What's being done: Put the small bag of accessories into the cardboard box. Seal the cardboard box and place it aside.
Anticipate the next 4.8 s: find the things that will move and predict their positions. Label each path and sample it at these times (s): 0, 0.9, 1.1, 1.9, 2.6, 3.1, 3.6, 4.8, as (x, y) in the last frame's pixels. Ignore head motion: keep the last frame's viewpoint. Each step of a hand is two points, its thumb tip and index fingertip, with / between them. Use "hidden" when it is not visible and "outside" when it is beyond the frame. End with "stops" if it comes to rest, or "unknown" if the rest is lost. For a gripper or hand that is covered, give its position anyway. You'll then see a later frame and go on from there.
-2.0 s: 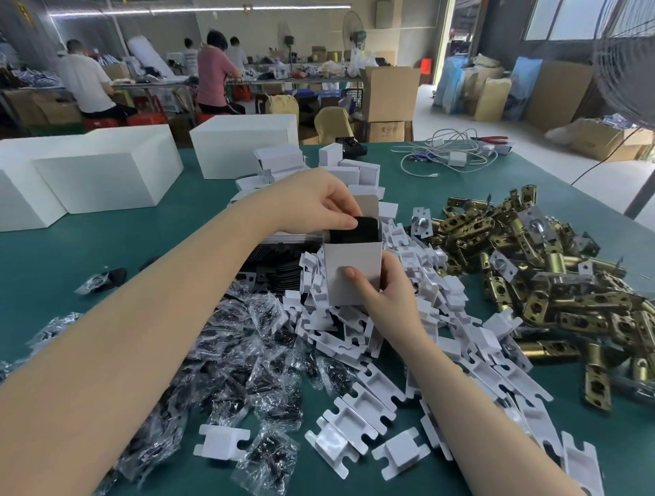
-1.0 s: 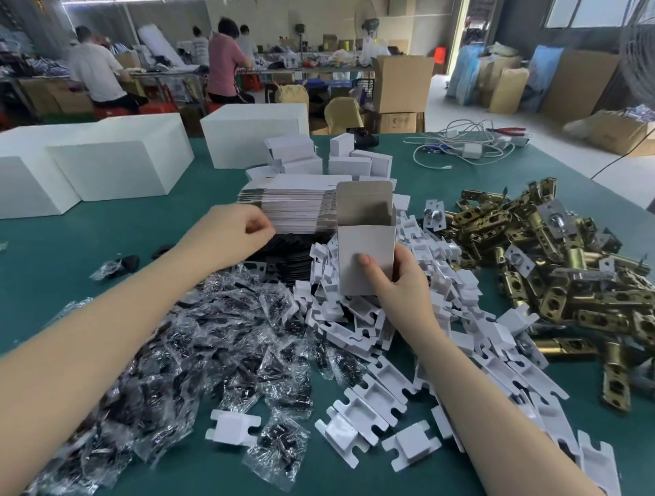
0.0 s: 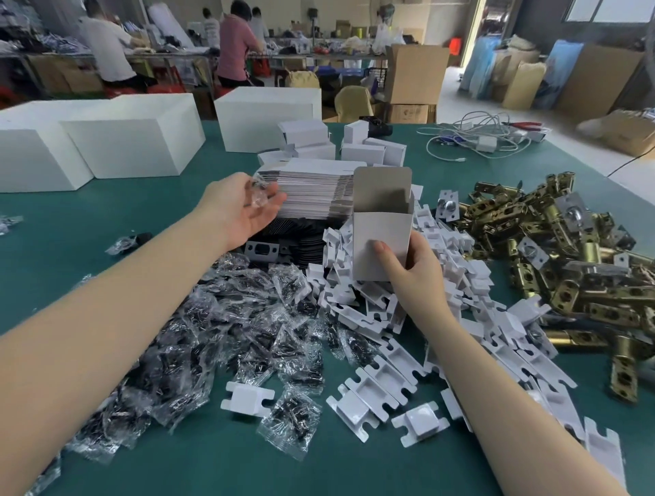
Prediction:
small clear bag of accessories: (259, 191) (383, 192) hidden hidden hidden hidden hidden hidden
small white cardboard box: (382, 235) (381, 238) (385, 239) (384, 244) (382, 249) stops
left hand: (255, 181)/(265, 181) (387, 191)/(392, 183) (388, 199)/(390, 186) (363, 214)/(376, 208) (371, 235)/(375, 213) (371, 227)/(375, 209) stops
right hand: (375, 240)/(388, 231) (373, 240)/(385, 230) (376, 241)/(386, 230) (408, 209)/(402, 215) (394, 229)/(405, 223) (395, 229)/(397, 211) (399, 223)/(399, 210) (399, 226)/(398, 213)

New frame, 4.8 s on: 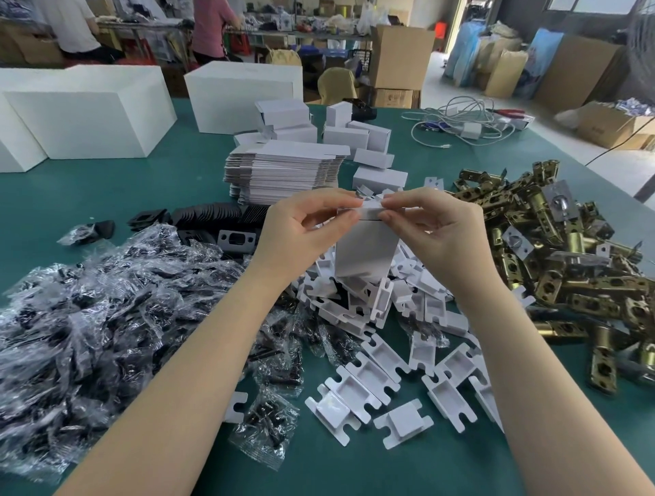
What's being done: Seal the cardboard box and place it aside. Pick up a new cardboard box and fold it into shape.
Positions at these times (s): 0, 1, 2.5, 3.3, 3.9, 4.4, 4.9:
small white cardboard box: (365, 243) (361, 242) (364, 230) (174, 124) (184, 183) stops
white folding cardboard box blank: (295, 149) (295, 149) (295, 149) (295, 149) (295, 149) (308, 147) (291, 59)
left hand: (352, 216)/(359, 199) (347, 222)/(352, 201) (365, 273)/(356, 241) (163, 116)/(158, 129) (169, 175)/(158, 161) (306, 156)/(291, 166) (262, 58)/(274, 86)
right hand: (384, 215)/(383, 200) (382, 224)/(382, 210) (356, 261)/(374, 193) (364, 251)/(374, 222) (357, 255)/(360, 234) (359, 255)/(356, 244) (360, 253)/(357, 246)

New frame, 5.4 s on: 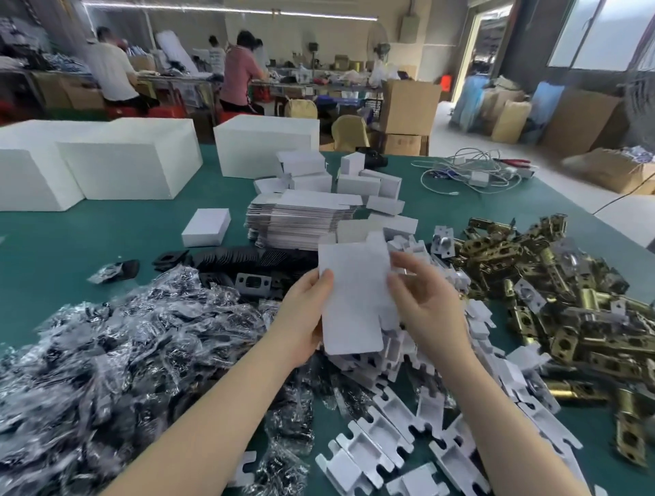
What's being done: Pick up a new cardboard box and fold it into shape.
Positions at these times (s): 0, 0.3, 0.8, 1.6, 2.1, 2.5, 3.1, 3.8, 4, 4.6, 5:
white folding cardboard box blank: (355, 291) (340, 282) (367, 261) (343, 240) (347, 253) (342, 250) (352, 244) (356, 249) (356, 252) (358, 255) (360, 268)
left hand: (331, 268)/(343, 269) (311, 263)/(329, 256) (363, 280)/(364, 255) (364, 294)/(335, 248) (363, 304)/(337, 250) (353, 301)/(340, 251) (336, 278)/(334, 248) (344, 280)/(338, 231) (336, 286)/(319, 229) (344, 247)/(329, 230) (344, 273)/(344, 256)
right hand: (387, 274)/(387, 251) (369, 311)/(347, 265) (341, 310)/(353, 249) (363, 282)/(385, 249) (372, 286)/(369, 266) (369, 293)/(362, 265) (358, 289)/(363, 272) (383, 292)/(388, 253) (391, 286)/(387, 252) (388, 274)/(371, 240) (379, 262)/(367, 269)

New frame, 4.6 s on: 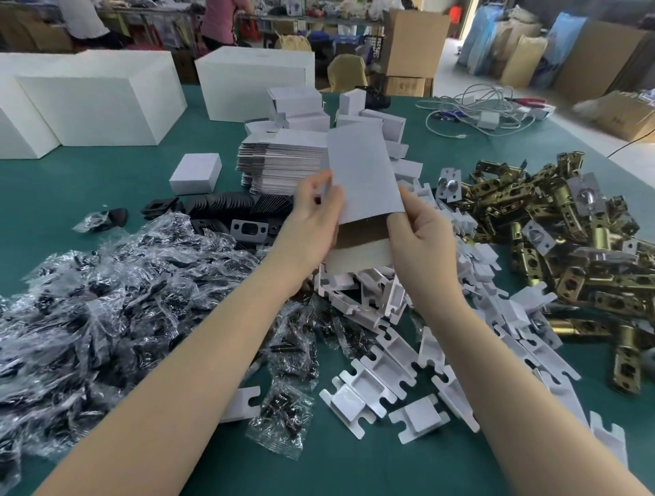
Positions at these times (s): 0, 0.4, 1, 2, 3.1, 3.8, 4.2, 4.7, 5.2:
white folding cardboard box blank: (362, 192) (364, 208) (371, 223) (365, 191) (384, 192) (382, 221) (381, 207) (380, 189) (391, 188)
left hand: (347, 185)/(330, 168) (346, 215)/(346, 197) (346, 203)/(355, 213) (359, 198)/(321, 151) (354, 184)/(367, 167) (372, 221)/(377, 204) (361, 206)/(375, 185) (351, 188)/(358, 165) (372, 175)/(377, 182)
right hand: (394, 213)/(376, 177) (385, 201)/(371, 210) (394, 198)/(384, 210) (392, 198)/(389, 187) (422, 189)/(400, 167) (390, 217)/(389, 205) (408, 195)/(394, 183) (398, 208)/(415, 191) (405, 177)/(397, 193)

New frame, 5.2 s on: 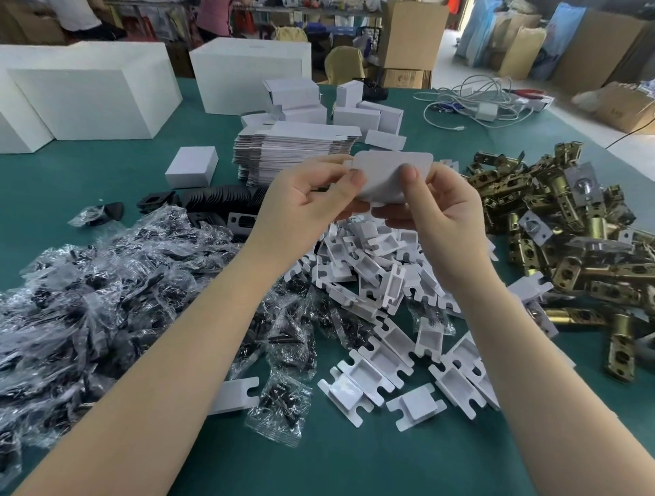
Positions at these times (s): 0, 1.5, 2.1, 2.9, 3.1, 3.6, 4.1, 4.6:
white folding cardboard box blank: (387, 177) (372, 163) (369, 138) (371, 131) (371, 133) (378, 132) (375, 138) (376, 154)
left hand: (368, 164)/(373, 171) (362, 201)/(363, 156) (363, 201)/(363, 143) (362, 194)/(367, 140) (362, 193)/(369, 141) (377, 196)/(374, 143) (376, 203)/(371, 147) (388, 197)/(373, 156)
right hand: (401, 166)/(394, 183) (395, 193)/(399, 155) (389, 183)/(401, 138) (391, 180)/(410, 132) (390, 177)/(409, 131) (399, 168)/(415, 133) (404, 164)/(414, 140) (385, 177)/(401, 144)

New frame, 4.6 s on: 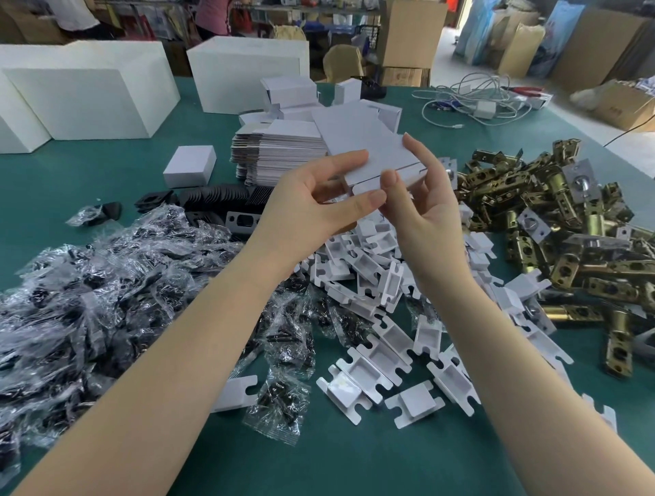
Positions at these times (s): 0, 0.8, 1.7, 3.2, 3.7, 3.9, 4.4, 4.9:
white folding cardboard box blank: (372, 151) (379, 194) (380, 199) (380, 200) (376, 201) (375, 197) (359, 208) (348, 195)
left hand: (385, 194)/(370, 154) (392, 211)/(379, 169) (385, 213)/(380, 169) (384, 215)/(379, 172) (384, 215)/(378, 172) (382, 212)/(377, 171) (380, 244)/(368, 157) (362, 235)/(346, 142)
right hand: (382, 174)/(398, 142) (399, 164)/(398, 150) (396, 171)/(388, 186) (396, 174)/(390, 196) (389, 184)/(388, 194) (387, 180)/(389, 181) (374, 230)/(377, 170) (379, 192)/(368, 183)

